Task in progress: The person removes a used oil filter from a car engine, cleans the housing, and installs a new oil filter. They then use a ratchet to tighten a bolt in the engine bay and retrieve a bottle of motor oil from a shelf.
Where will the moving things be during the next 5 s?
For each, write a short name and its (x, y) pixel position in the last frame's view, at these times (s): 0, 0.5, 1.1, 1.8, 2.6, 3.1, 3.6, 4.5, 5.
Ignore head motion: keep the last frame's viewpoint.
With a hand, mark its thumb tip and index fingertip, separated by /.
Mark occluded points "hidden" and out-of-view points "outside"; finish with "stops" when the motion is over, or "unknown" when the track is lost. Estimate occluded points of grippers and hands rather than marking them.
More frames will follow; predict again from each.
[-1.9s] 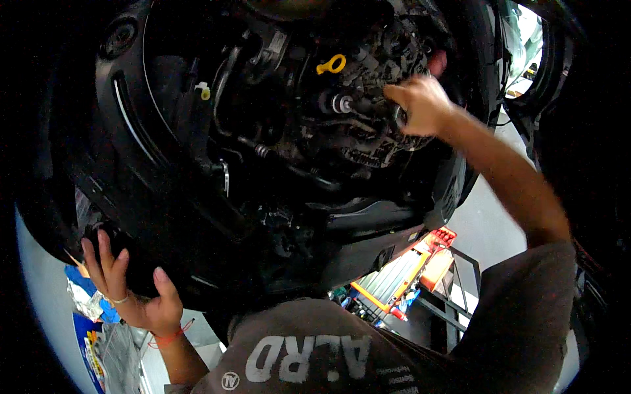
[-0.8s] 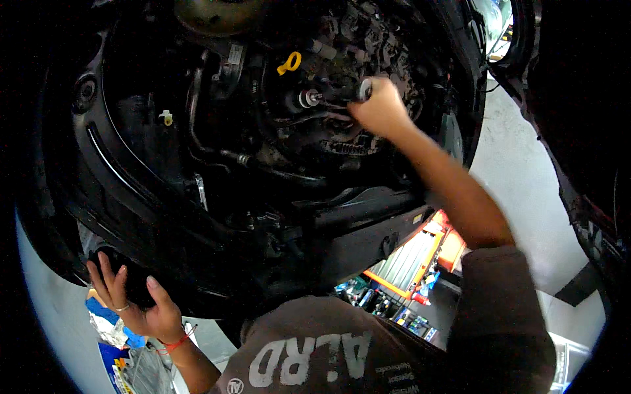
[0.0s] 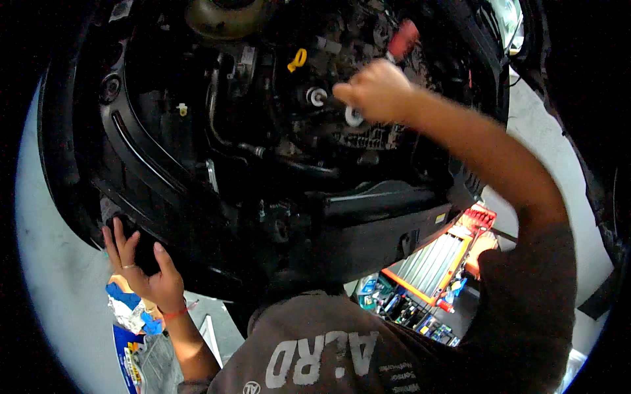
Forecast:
red-handled ratchet with socket extension: (380, 74) (381, 70) (380, 49) (389, 63) (362, 70) (364, 89) (389, 77) (379, 319) (381, 304)
left hand: (150, 243)/(137, 232) (147, 245)/(135, 233) (150, 242)/(136, 231) (366, 52)/(344, 54) (328, 56)/(335, 63) (329, 58)/(331, 67) (357, 51)/(363, 55) (396, 335)/(399, 334) (331, 255)/(325, 250)
right hand: (361, 105)/(353, 94) (364, 89)/(353, 70) (362, 83)/(348, 69) (340, 71)/(344, 49) (379, 72)/(383, 71) (380, 89)/(386, 90) (402, 88)/(413, 87) (350, 316)/(342, 322) (376, 314)/(370, 318)

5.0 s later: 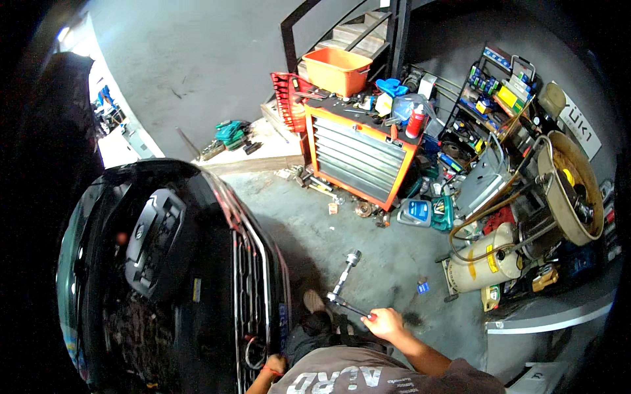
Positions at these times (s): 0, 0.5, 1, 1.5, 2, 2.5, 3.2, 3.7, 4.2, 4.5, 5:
red-handled ratchet with socket extension: (350, 306) (359, 203) (360, 118) (371, 111) hidden hidden hidden hidden hidden hidden hidden
black smartphone: hidden hidden hidden hidden (216, 110) (183, 105) (161, 134) (144, 152) (123, 175) (118, 178) hidden
left hand: (286, 354)/(284, 356) (299, 264)/(295, 264) (284, 233)/(282, 235) (264, 187)/(261, 186) (216, 112)/(214, 113) (181, 108)/(182, 106) (150, 132)/(148, 136) (126, 164)/(125, 168) (127, 181)/(128, 186) (123, 185)/(125, 189) (119, 190)/(122, 194)
right hand: (361, 319)/(373, 321) (363, 214)/(375, 218) (368, 123)/(375, 124) (374, 114)/(379, 111) (291, 107)/(291, 105) (221, 120)/(221, 120) (161, 135)/(161, 136) (144, 153)/(147, 154) (122, 176)/(126, 178) (119, 175)/(121, 177) (129, 159)/(134, 158)

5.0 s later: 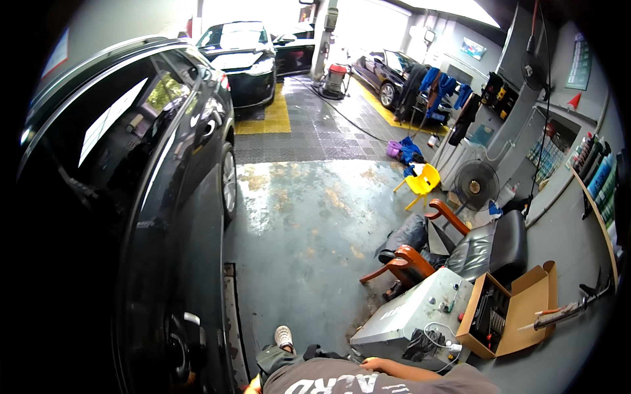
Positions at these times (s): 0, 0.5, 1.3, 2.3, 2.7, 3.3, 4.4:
left hand: (266, 377)/(263, 382) (260, 250)/(260, 253) (311, 195)/(310, 197) (356, 165)/(353, 168) (394, 161)/(391, 164) (385, 165)/(381, 168) (403, 155)/(400, 156)
right hand: (352, 368)/(359, 368) (365, 300)/(362, 302) (381, 228)/(382, 233) (416, 161)/(416, 162) (432, 188)/(432, 191) (440, 181)/(439, 183) (437, 177)/(435, 178)

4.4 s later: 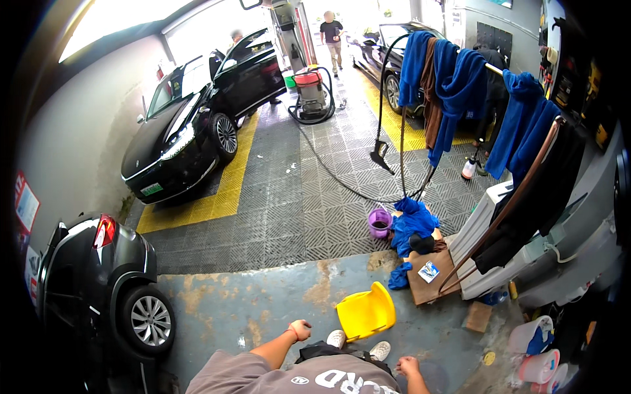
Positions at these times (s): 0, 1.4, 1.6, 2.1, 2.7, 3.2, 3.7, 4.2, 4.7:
left hand: (310, 332)/(311, 329) (309, 323)/(309, 325) (323, 320)/(321, 322) (397, 309)/(395, 313) (446, 304)/(443, 303) (510, 323)/(507, 324) (527, 350)/(524, 348) (539, 379)/(537, 376) unknown
right hand: (399, 360)/(398, 359) (385, 374)/(385, 374) (399, 361)/(400, 362) (428, 359)/(424, 363) (469, 362)/(466, 361) outside outside unknown

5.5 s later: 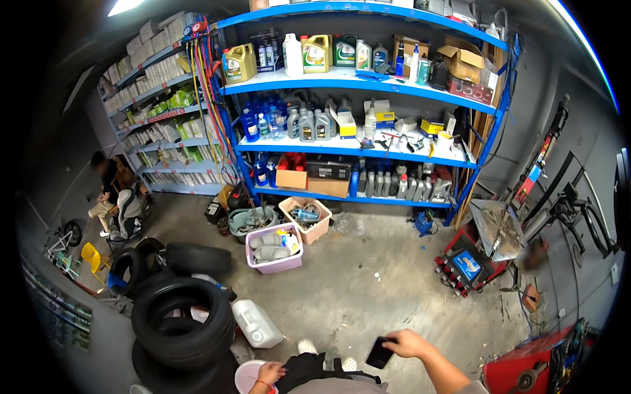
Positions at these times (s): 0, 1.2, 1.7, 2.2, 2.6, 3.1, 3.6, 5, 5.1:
black smartphone: (381, 353) (297, 193) (285, 170) (270, 181) (269, 153) (263, 142) (265, 143) stops
left hand: (281, 362)/(285, 366) (282, 185)/(302, 185) (269, 166)/(288, 164) (256, 181)/(269, 176) (258, 154)/(269, 151) (263, 148)/(263, 141) stops
right hand: (385, 348)/(387, 343) (304, 200)/(303, 184) (328, 124)/(330, 121) (341, 74)/(348, 69) (343, 74)/(353, 72) (348, 73)/(357, 73) stops

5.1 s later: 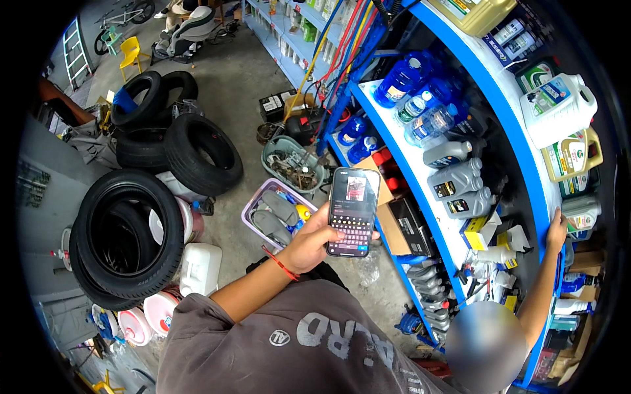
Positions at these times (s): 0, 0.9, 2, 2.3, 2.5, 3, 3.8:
black smartphone: (352, 212) (354, 220) (360, 220) (362, 220) (360, 221) (347, 225) (344, 221)
left hand: (342, 236)/(361, 198) (347, 252)/(362, 203) (347, 244)/(365, 203) (346, 239)/(368, 204) (344, 231)/(367, 202) (328, 208)/(362, 204) (324, 205)/(361, 204)

